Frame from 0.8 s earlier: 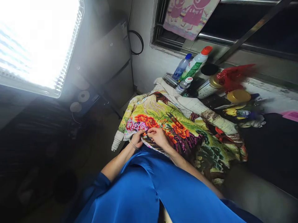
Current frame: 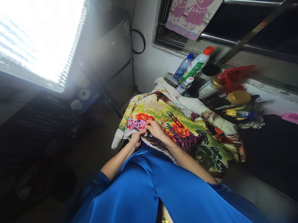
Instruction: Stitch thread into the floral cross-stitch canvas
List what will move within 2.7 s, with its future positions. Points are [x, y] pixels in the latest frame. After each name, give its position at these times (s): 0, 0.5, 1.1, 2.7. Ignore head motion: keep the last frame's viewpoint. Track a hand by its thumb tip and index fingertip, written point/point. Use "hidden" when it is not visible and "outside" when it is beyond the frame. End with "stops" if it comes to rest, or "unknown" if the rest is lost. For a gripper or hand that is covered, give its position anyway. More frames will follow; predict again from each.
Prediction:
sewing needle with thread: [145, 127] [173, 107] [147, 129] [147, 129]
right hand: [145, 126]/[145, 127] [178, 103]/[176, 102] [149, 130]/[146, 133] [150, 130]/[146, 132]

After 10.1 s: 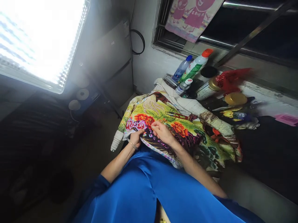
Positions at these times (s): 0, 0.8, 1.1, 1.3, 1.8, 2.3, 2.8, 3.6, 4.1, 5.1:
sewing needle with thread: [151, 126] [146, 129] [146, 126] [146, 125] [146, 126] [142, 128] [164, 152] [147, 129] stops
right hand: [151, 125]/[150, 127] [149, 129]/[144, 129] [149, 128]/[146, 130] [147, 125]/[146, 128] [147, 125]/[145, 129] [144, 130]/[143, 133] [164, 152]/[160, 153] [149, 129]/[145, 131] stops

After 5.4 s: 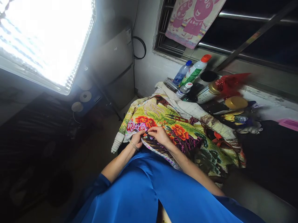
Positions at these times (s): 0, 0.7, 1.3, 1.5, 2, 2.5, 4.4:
floral cross-stitch canvas: [176, 130] [176, 130] [169, 133] [175, 130] [175, 129] [176, 129] [177, 136]
sewing needle with thread: [147, 131] [144, 129] [160, 114] [150, 127] [147, 130] [147, 131] [143, 131]
right hand: [147, 131]/[146, 133] [147, 130]/[143, 130] [163, 109]/[163, 111] [150, 127]/[150, 128] [150, 132]/[145, 132] [151, 132]/[145, 133] [143, 131]/[142, 133]

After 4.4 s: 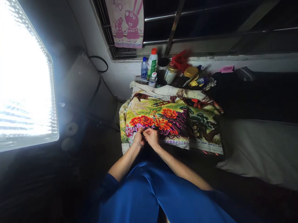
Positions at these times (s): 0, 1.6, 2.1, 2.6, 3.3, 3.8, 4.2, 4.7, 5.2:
floral cross-stitch canvas: [170, 120] [170, 118] [170, 118] [170, 118] [170, 115] [170, 116] [167, 116] stops
sewing needle with thread: [143, 132] [143, 130] [143, 130] [146, 126] [145, 125] [150, 141] [144, 128] [150, 117] [148, 126]
right hand: [143, 132]/[143, 134] [143, 131]/[142, 132] [143, 130]/[142, 131] [147, 126]/[146, 124] [147, 128]/[145, 129] [149, 138]/[151, 141] [144, 128]/[145, 129] [151, 111]/[155, 116] [150, 127]/[151, 128]

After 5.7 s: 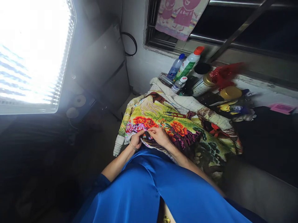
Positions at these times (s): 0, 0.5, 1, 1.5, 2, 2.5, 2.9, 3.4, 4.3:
right hand: [149, 131]/[145, 133] [149, 131]/[145, 133] [148, 132]/[146, 134] [147, 132]/[145, 133] [148, 132]/[145, 132] [148, 132]/[145, 133] [147, 131]/[146, 133] [144, 127]/[143, 130] [150, 131]/[146, 133]

